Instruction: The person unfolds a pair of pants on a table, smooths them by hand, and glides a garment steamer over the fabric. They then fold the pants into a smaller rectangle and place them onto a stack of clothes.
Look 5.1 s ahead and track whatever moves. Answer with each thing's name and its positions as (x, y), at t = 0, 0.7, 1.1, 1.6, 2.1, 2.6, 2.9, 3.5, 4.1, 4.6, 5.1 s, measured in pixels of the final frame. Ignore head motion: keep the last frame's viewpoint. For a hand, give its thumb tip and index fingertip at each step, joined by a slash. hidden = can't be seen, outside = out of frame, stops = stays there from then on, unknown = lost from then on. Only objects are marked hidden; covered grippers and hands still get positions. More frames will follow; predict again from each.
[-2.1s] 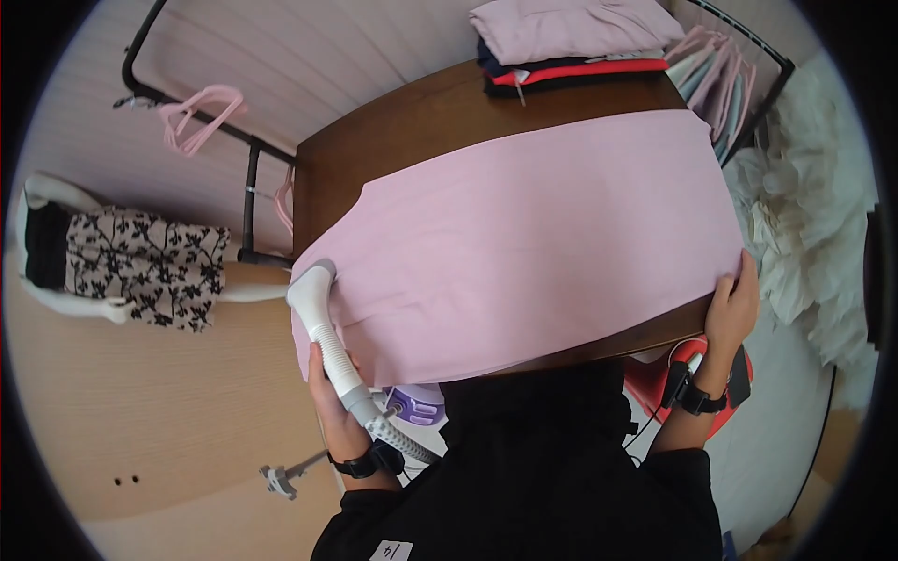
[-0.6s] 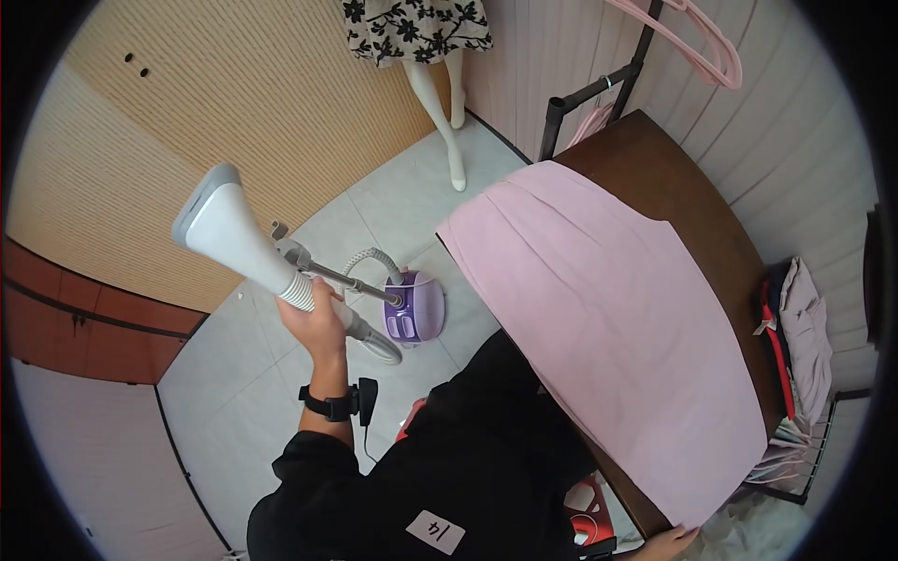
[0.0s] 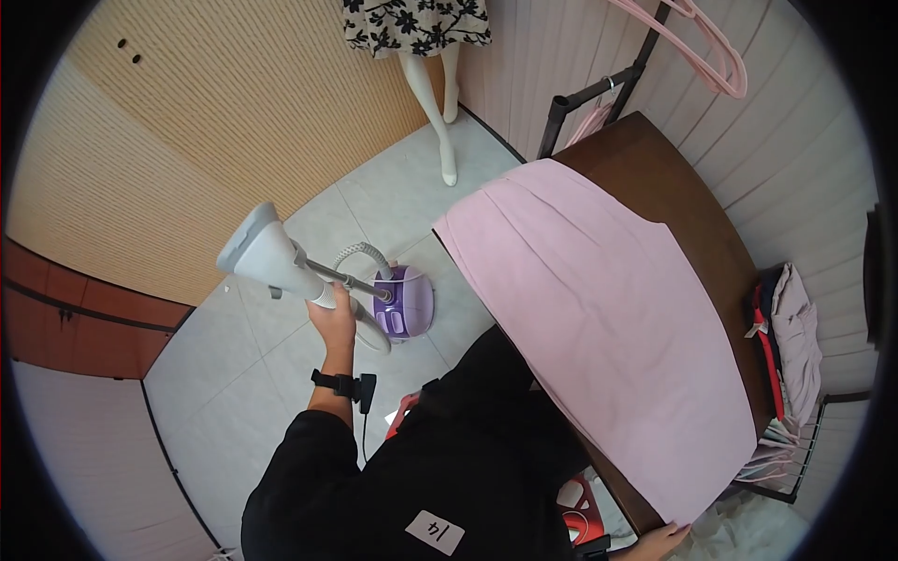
pink pants: (617, 330) (617, 330) (617, 330) (616, 352) (613, 351) (607, 353) (605, 361) (598, 368) (602, 364) (597, 360) (603, 368)
left hand: (335, 283)/(322, 280) (422, 289)/(433, 302) (625, 207)/(628, 206) (655, 238)/(659, 235) (654, 250)/(658, 239) (650, 249)/(654, 243) (649, 248)/(655, 243) (655, 244)/(657, 245) (686, 257)/(683, 265) (694, 259)/(695, 267) (699, 297)/(710, 293)
right hand: (678, 519)/(689, 525) (673, 529)/(688, 526) (674, 528)/(689, 527) (671, 529)/(688, 527) (710, 450)/(739, 433) (703, 323)/(708, 293) (736, 412)/(743, 404) (726, 499)/(731, 493) (738, 395)/(748, 389) (752, 450)/(751, 453) (712, 394)/(728, 373)

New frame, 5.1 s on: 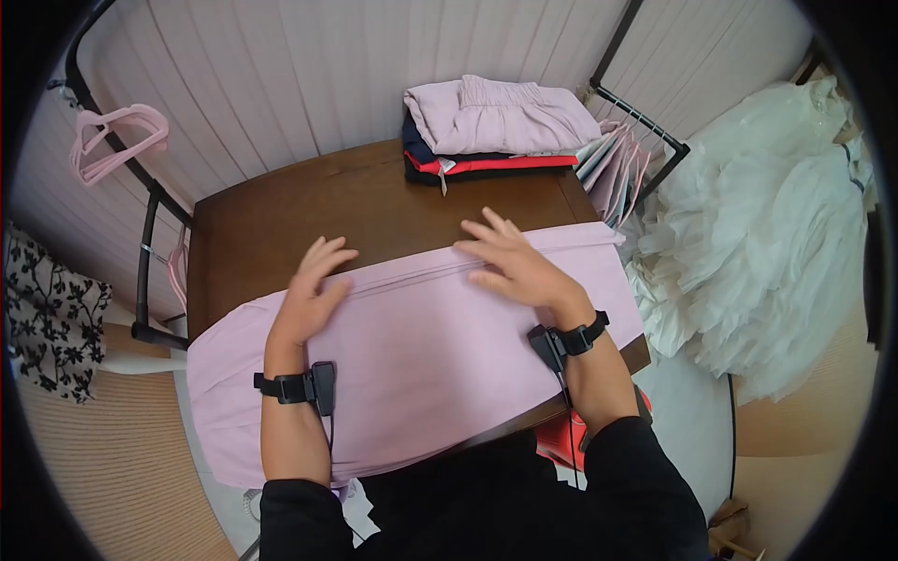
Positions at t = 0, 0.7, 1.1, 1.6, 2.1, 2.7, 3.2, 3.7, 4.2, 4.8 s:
pink pants: (414, 358) (418, 350) (416, 346) (392, 356) (436, 347) (437, 344) (437, 346) (396, 365) stops
right hand: (474, 280)/(462, 248) (470, 298)/(453, 259) (470, 294)/(455, 260) (469, 288)/(455, 259) (592, 215)/(597, 213) (607, 225)/(590, 235) (626, 212)/(621, 217) (551, 299)/(560, 263) (588, 325)/(594, 283) (582, 402)/(568, 372)

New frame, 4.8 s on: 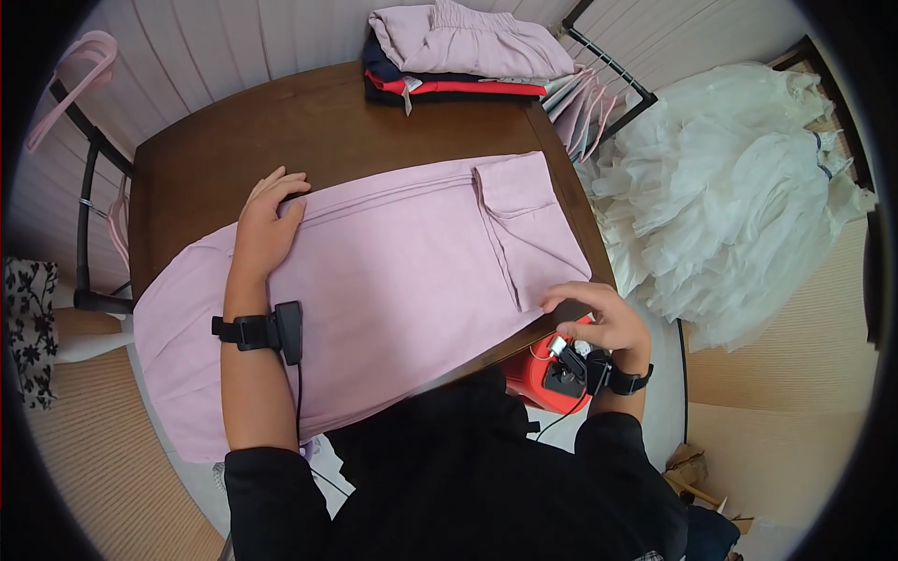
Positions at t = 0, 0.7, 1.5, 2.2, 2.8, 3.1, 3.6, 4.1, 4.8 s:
pink pants: (365, 297) (363, 300) (373, 294) (455, 244) (469, 257) (470, 256) (492, 257) (500, 254) (447, 253)
left hand: (297, 203)/(303, 187) (296, 201)/(301, 187) (297, 199)/(301, 186) (510, 181)/(494, 171) (500, 174)/(492, 171) (482, 178)/(472, 170) (535, 156)/(523, 144) (506, 167)/(493, 158) (471, 174)/(466, 164)
right hand: (563, 329)/(547, 296) (549, 231)/(558, 200) (581, 269)/(578, 253) (546, 168)/(531, 158) (539, 161)/(538, 150) (557, 205)/(559, 191) (559, 215)/(567, 211) stops

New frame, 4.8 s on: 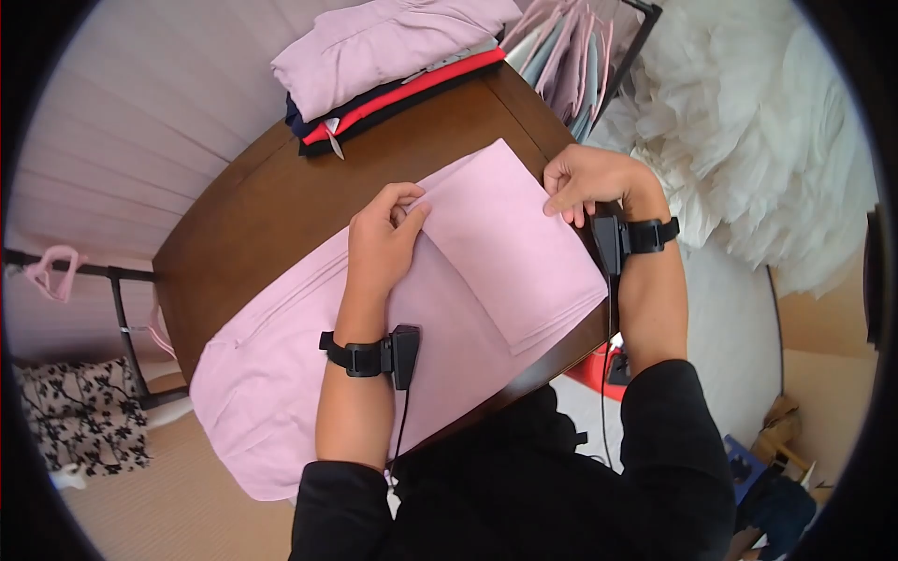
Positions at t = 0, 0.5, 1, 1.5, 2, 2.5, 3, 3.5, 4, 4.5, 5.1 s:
pink pants: (414, 309) (344, 322) (335, 335) (335, 353) (332, 356) (337, 356) (349, 344) (331, 353) (347, 348) stops
left hand: (421, 206)/(414, 195) (408, 200)/(402, 193) (419, 208)/(408, 191) (418, 209)/(409, 196) (407, 216)/(400, 201) (414, 214)/(412, 200) (419, 215)/(417, 200) (422, 223)/(427, 223) (419, 208)/(408, 186) (417, 214)/(408, 202) (425, 210)/(414, 199)
right hand: (550, 212)/(565, 207) (542, 213)/(557, 206) (551, 236)/(554, 214) (517, 349)/(505, 330) (522, 355)/(516, 347) (545, 325)/(548, 289) (610, 270)/(612, 249) (512, 282)/(500, 249) (551, 275)/(556, 232) (581, 265)/(585, 247) (502, 147)/(482, 149)

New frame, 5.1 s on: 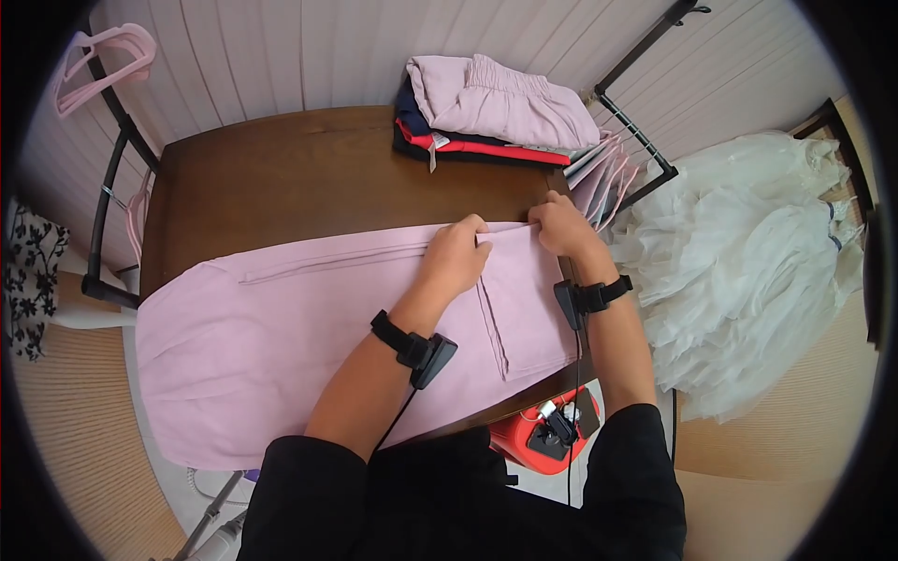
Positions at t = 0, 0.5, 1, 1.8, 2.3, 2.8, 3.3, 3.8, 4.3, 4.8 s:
pink pants: (351, 330) (356, 328) (455, 338) (463, 327) (463, 324) (479, 334) (485, 337) (494, 332) (470, 334) (472, 345)
left hand: (487, 246)/(479, 235) (493, 244)/(485, 233) (489, 248)/(481, 231) (492, 246)/(482, 237) (490, 244)/(479, 239) (517, 240)/(501, 230) (549, 231)/(536, 228) (531, 244)/(526, 236) (534, 243)/(528, 231) (522, 236)/(526, 227)
right hand: (546, 227)/(529, 222) (577, 278)/(570, 246) (578, 366)/(579, 343) (582, 364)/(587, 346) (582, 359)/(589, 347) (584, 357)/(592, 345) (581, 364)/(584, 351) (584, 351)/(600, 332) (586, 345)/(591, 329) (574, 367)/(583, 355)

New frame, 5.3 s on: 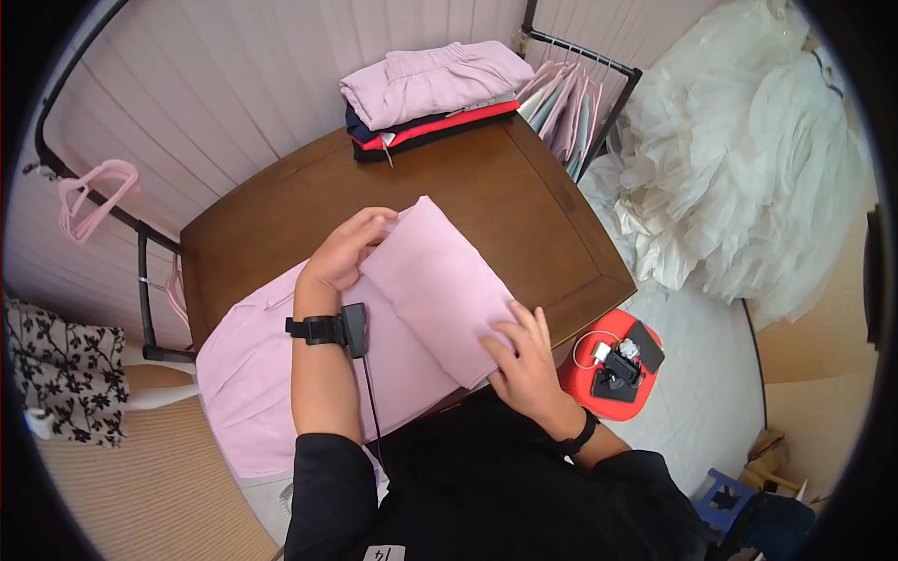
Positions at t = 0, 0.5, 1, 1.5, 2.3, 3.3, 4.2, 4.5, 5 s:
pink pants: (376, 330) (384, 332) (362, 342) (351, 326) (323, 338) (362, 322) (375, 319) (383, 314) (415, 300)
left hand: (386, 225)/(395, 216) (423, 203)/(428, 186) (394, 238)/(393, 222) (382, 247)/(378, 235) (367, 243)/(361, 236) (371, 256)/(367, 235) (517, 346)/(522, 332) (526, 339)/(527, 329) (572, 312)/(570, 305)
right hand: (498, 365)/(483, 342) (517, 341)/(505, 323) (513, 348)/(500, 325) (512, 353)/(504, 328) (434, 215)/(429, 197) (431, 237)/(428, 190) (441, 235)/(425, 220) (454, 226)/(438, 213) (517, 200)/(502, 189)

